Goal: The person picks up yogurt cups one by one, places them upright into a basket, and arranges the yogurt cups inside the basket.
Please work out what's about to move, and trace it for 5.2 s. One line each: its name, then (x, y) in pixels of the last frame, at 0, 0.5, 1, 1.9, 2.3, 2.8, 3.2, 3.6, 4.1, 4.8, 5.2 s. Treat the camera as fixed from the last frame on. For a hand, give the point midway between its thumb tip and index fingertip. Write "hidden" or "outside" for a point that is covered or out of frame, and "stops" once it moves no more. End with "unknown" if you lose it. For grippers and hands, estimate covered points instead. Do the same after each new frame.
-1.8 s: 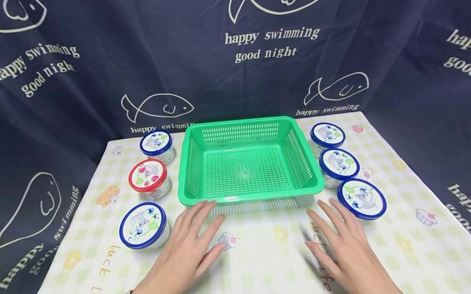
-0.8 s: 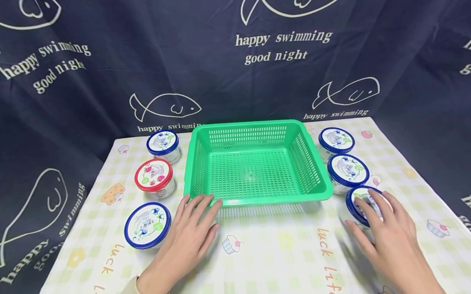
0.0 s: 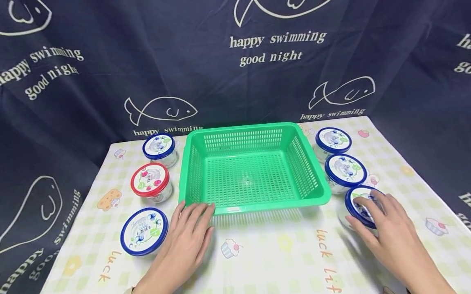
yogurt cup with blue lid: (366, 208) (366, 208) (366, 208) (367, 214) (367, 215) (366, 215) (367, 213) (366, 210) (371, 205) (374, 192) (374, 185)
left hand: (218, 217) (210, 211) stops
right hand: (358, 210) (361, 205) (361, 211) (360, 214) (362, 213) (364, 212) (367, 212) (366, 209) (369, 205) (372, 192) (373, 186)

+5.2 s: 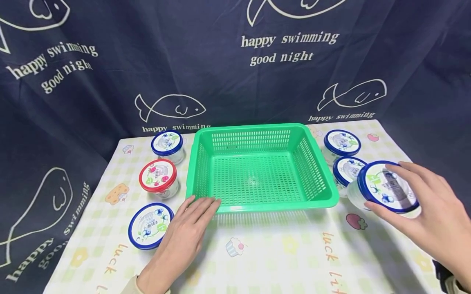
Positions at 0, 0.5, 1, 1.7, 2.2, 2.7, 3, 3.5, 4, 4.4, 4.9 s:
yogurt cup with blue lid: (385, 189) (385, 183) (382, 179) (376, 173) (370, 166) (338, 150) (321, 147) (311, 146) (302, 145) (294, 145) (291, 144)
right hand: (383, 190) (383, 184) (381, 181) (376, 173) (370, 168) (338, 151) (320, 148) (310, 145) (301, 144) (292, 143) (289, 142)

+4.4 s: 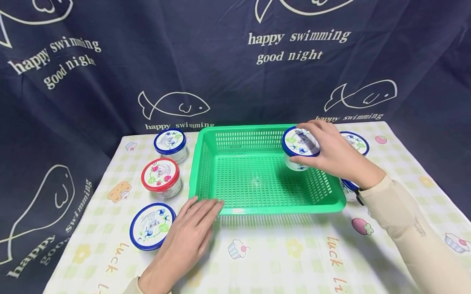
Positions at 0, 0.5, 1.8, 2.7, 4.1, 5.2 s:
yogurt cup with blue lid: (301, 147) (298, 146) (293, 151) stops
right hand: (299, 145) (296, 144) (292, 152) (292, 151) (319, 145) (345, 154)

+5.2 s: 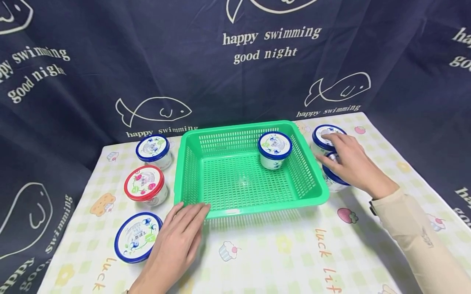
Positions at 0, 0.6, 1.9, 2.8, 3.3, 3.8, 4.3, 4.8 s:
yogurt cup with blue lid: (336, 173) (336, 173) (336, 173) (341, 171) (340, 171) (340, 170) (344, 166) (350, 163)
right hand: (325, 147) (328, 154) (334, 163) (336, 169) (336, 167) (336, 167) (340, 162) (346, 159)

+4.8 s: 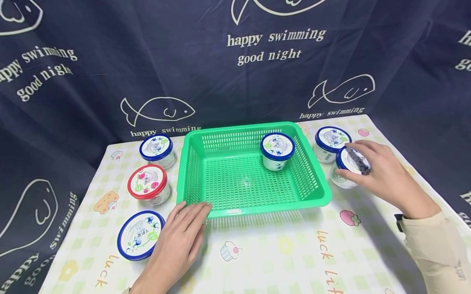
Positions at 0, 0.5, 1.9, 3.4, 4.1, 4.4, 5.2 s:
yogurt cup with blue lid: (352, 166) (355, 163) (355, 156) (343, 151) (315, 154) (307, 157) (294, 170)
right hand: (348, 162) (351, 158) (351, 152) (333, 150) (306, 155) (297, 158) (284, 170)

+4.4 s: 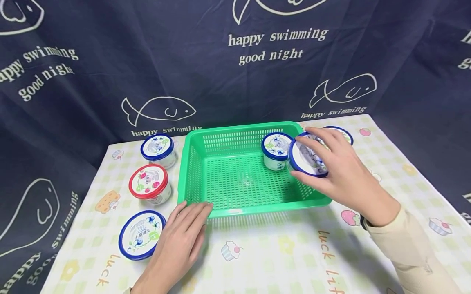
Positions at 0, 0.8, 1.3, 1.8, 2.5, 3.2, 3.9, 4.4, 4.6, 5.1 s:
yogurt cup with blue lid: (309, 158) (296, 170) (292, 175) (290, 177) (290, 179) stops
right hand: (299, 158) (285, 170) (284, 174) (283, 177) (282, 179) (281, 181) (280, 181) (281, 180) (283, 177) (292, 163)

